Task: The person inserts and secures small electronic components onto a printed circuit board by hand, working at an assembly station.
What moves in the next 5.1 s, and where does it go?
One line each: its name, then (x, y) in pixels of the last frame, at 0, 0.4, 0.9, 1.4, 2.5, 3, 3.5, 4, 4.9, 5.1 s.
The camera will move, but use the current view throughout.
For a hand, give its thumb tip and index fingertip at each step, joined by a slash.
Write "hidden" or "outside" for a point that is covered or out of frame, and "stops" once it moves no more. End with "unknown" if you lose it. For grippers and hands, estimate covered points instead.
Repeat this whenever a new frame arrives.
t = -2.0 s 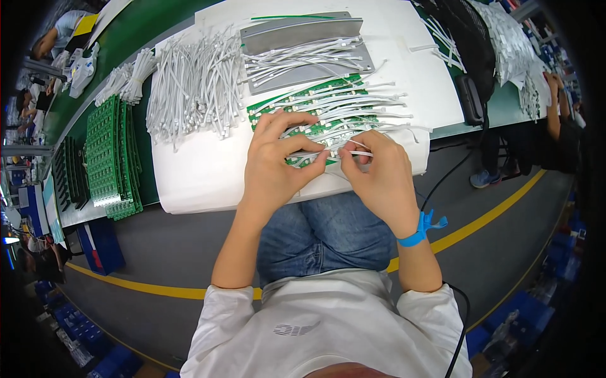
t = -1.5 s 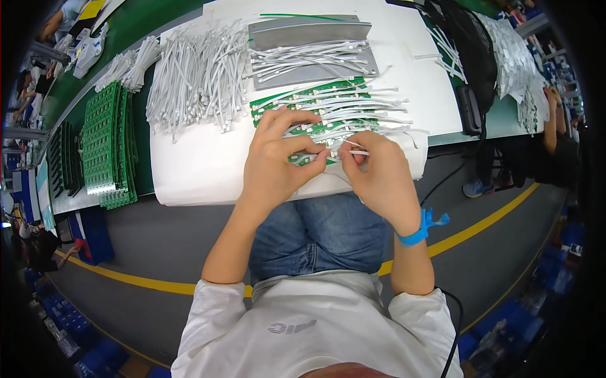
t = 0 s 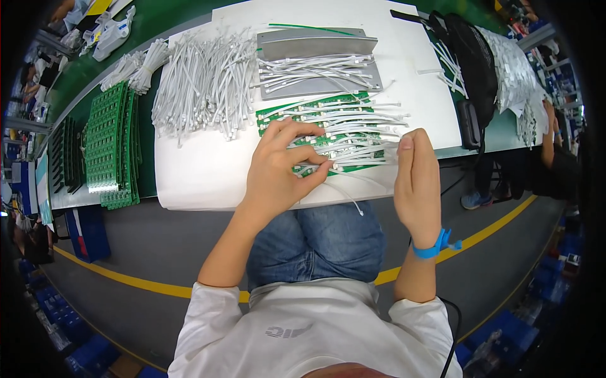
few white connector wires: (401, 141) (418, 103) (369, 108) (363, 105) (357, 108) hidden hidden hidden hidden hidden
bunch of white connector wires: hidden hidden hidden hidden hidden hidden (310, 68) (315, 58) (327, 34) (353, 26)
left hand: (322, 163)/(318, 163) (342, 155)/(337, 117) (348, 174)/(335, 119) (351, 173)/(334, 118) (355, 172)/(336, 118) (352, 167)/(335, 114) (355, 169)/(336, 116) (357, 167)/(336, 113) (346, 160)/(330, 115) (340, 144)/(325, 107)
right hand: (396, 141)/(399, 148) (425, 109)/(421, 106) (367, 109)/(368, 107) (362, 110)/(365, 106) (350, 112)/(354, 115) (357, 88)/(365, 87) (323, 72)/(327, 62) (340, 59)/(335, 52) (338, 46)/(335, 26) (354, 37)/(356, 24)

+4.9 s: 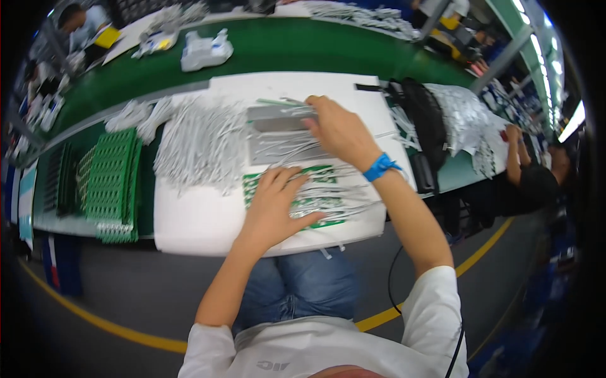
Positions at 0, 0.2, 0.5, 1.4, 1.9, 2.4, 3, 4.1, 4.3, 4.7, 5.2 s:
bunch of white connector wires: (305, 111) (325, 104) (376, 95) (355, 156) (357, 166) (340, 173) (337, 174) (361, 184) (360, 193) (345, 181) (346, 177)
left hand: (320, 214)/(306, 178) (314, 201)/(302, 171) (310, 167)/(296, 150) (334, 162)/(333, 162) (324, 169)/(321, 169) (301, 203)/(302, 185) (302, 210)/(307, 184) (305, 197)/(305, 184) (307, 198)/(310, 187) (302, 193)/(309, 187) (309, 209)/(310, 190)
right hand: (313, 120)/(311, 104) (326, 113)/(328, 102) (373, 107)/(367, 98) (337, 165)/(336, 167) (340, 173)/(341, 173) (323, 181)/(328, 183) (322, 180)/(325, 185) (355, 186)/(354, 177) (344, 194)/(345, 187) (330, 187)/(337, 190) (328, 179)/(336, 188)

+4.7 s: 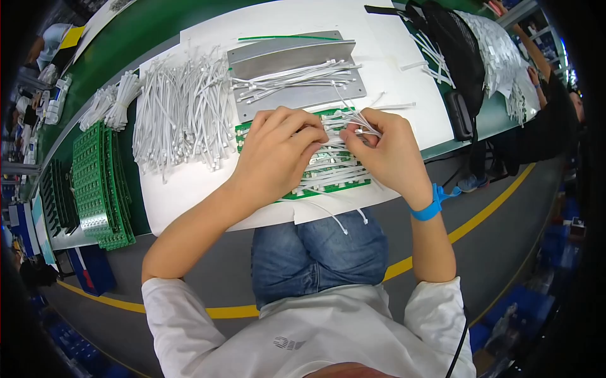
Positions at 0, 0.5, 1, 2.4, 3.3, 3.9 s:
bunch of white connector wires: (367, 128) (367, 123) (368, 128) (348, 124) stops
left hand: (313, 147)/(321, 140) (323, 168)/(322, 144) stops
right hand: (348, 137)/(357, 138) (345, 126)/(356, 136) (346, 136)/(347, 134) (338, 136)/(350, 137) (338, 137)/(344, 129) (338, 132)/(346, 134)

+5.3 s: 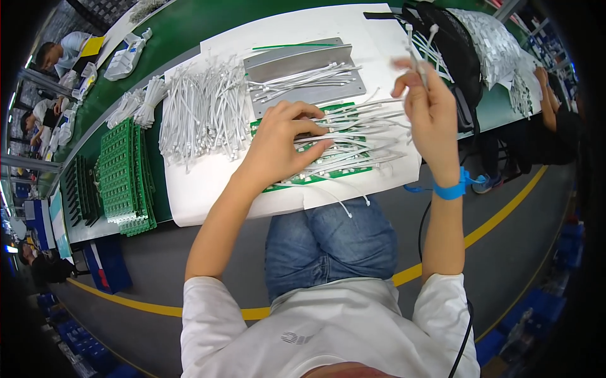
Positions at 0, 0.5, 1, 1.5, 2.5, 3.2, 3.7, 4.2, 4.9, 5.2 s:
bunch of white connector wires: (419, 68) (366, 134) (377, 118) (359, 128) (345, 123) (347, 131) (351, 129) (343, 129) (347, 130) (374, 111)
left hand: (326, 146)/(322, 134) (320, 134)/(319, 124) (330, 139)/(328, 128) (334, 145)/(328, 134) (340, 174)/(329, 137) stops
right hand: (406, 83)/(391, 79) (356, 139)/(359, 134) (356, 127)/(361, 132) (353, 141)/(355, 137) (337, 134)/(348, 139) (344, 136)/(349, 133) (343, 134)/(349, 133) (340, 135)/(346, 138) (339, 135)/(346, 137) (377, 117)/(374, 107)

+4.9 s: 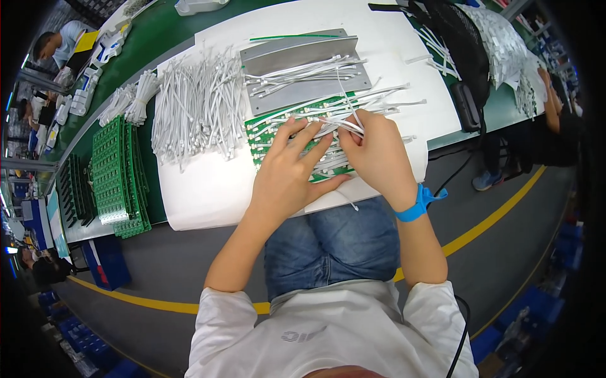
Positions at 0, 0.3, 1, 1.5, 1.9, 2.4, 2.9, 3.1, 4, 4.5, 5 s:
bunch of white connector wires: (350, 128) (380, 108) (377, 152) (354, 150) (355, 140) (368, 129) (365, 135) (365, 137) (357, 144) (365, 143) (365, 136)
left hand: (339, 174)/(328, 139) (337, 175)/(330, 141) (340, 172)/(331, 137) (326, 159)/(320, 148) (328, 164)/(319, 151) (341, 180)/(334, 148) (339, 175)/(332, 150) (341, 176)/(331, 151) (339, 175)/(330, 151) (341, 176)/(332, 145) (340, 176)/(331, 145)
right hand: (342, 132)/(350, 134) (383, 115)/(380, 104) (367, 156)/(363, 165) (348, 157)/(347, 146) (332, 155)/(337, 147) (349, 138)/(353, 136) (349, 144)/(352, 139) (349, 142)/(353, 137) (345, 149)/(352, 145) (349, 147)/(352, 140) (344, 142)/(349, 145)

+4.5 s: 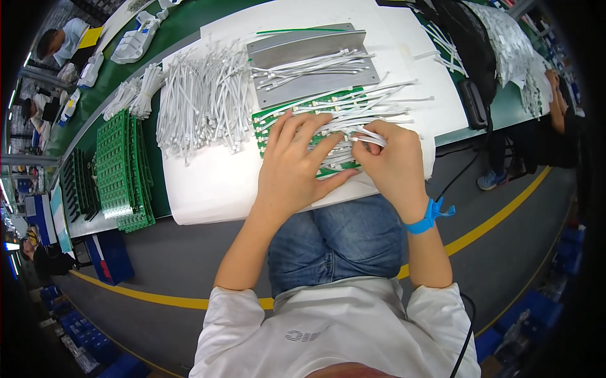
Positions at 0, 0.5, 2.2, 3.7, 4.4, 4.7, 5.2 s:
bunch of white connector wires: (372, 138) (372, 132) (370, 128) (360, 132) (366, 126) (356, 129) (439, 113)
right hand: (356, 142)/(359, 135) (351, 137)/(356, 140) (353, 135)/(359, 136) (353, 138)/(359, 137) (354, 134)/(362, 139) (347, 136)/(355, 142) (433, 114)/(433, 112)

